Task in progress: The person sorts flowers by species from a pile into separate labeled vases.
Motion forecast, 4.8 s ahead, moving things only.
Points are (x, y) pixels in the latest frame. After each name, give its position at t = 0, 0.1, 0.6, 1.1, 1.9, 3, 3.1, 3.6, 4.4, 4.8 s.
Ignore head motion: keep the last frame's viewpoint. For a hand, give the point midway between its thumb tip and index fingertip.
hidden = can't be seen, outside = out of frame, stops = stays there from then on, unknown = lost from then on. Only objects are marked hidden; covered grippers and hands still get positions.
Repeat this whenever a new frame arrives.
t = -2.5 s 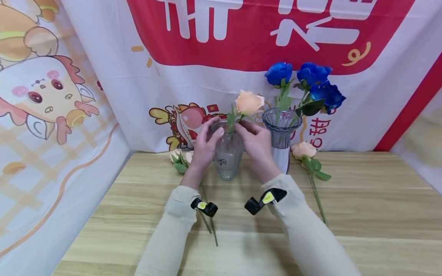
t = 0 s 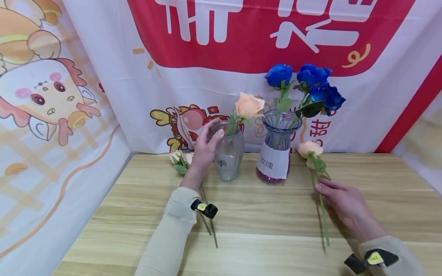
large peach rose: (316, 172) (320, 170) (340, 161) (367, 157) (376, 157) (344, 136) (343, 136) (354, 132) (339, 134) (336, 131)
right hand: (310, 180) (313, 177) (322, 172) (334, 168) (323, 155) (292, 129) (290, 128) (299, 124) (284, 129) (280, 126)

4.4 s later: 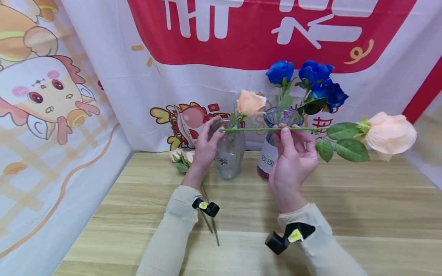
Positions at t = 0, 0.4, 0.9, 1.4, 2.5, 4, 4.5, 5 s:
large peach rose: (342, 132) (339, 128) (273, 86) (251, 86) (250, 105) stops
pale pink rosebud: (182, 166) (182, 166) (182, 166) (182, 166) (182, 166) (182, 166) (182, 166) (187, 179)
left hand: (219, 123) (219, 122) (219, 122) (219, 121) (219, 122) (174, 175) (184, 184) (189, 182)
right hand: (286, 126) (282, 124) (243, 113) (235, 120) (239, 150) stops

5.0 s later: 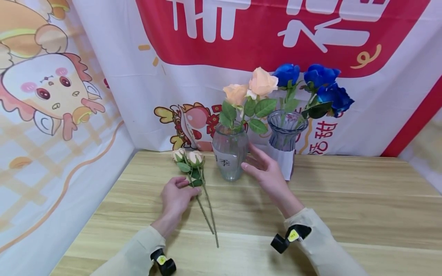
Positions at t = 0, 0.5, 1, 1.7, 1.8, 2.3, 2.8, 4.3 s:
pale pink rosebud: (190, 179) (191, 181) (183, 178) (161, 150) (160, 147) (157, 135) (150, 124) (200, 94)
left hand: (191, 183) (189, 184) (185, 182) (170, 156) (169, 152) (169, 137) (166, 123) (210, 112)

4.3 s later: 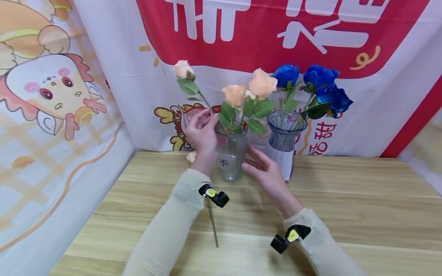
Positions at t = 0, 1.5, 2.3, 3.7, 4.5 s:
pale pink rosebud: (200, 95) (215, 114) stops
pale peach rosebud: (207, 198) (207, 198) (207, 198) (203, 186) (177, 145)
left hand: (210, 112) (206, 127) (193, 169) (201, 182) (186, 148)

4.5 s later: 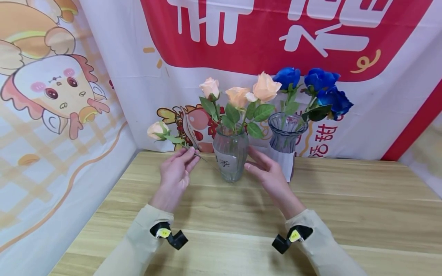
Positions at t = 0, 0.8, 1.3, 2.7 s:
pale peach rosebud: (183, 143) (164, 128) (171, 114) (212, 118)
left hand: (188, 148) (175, 126) (188, 119) (213, 122)

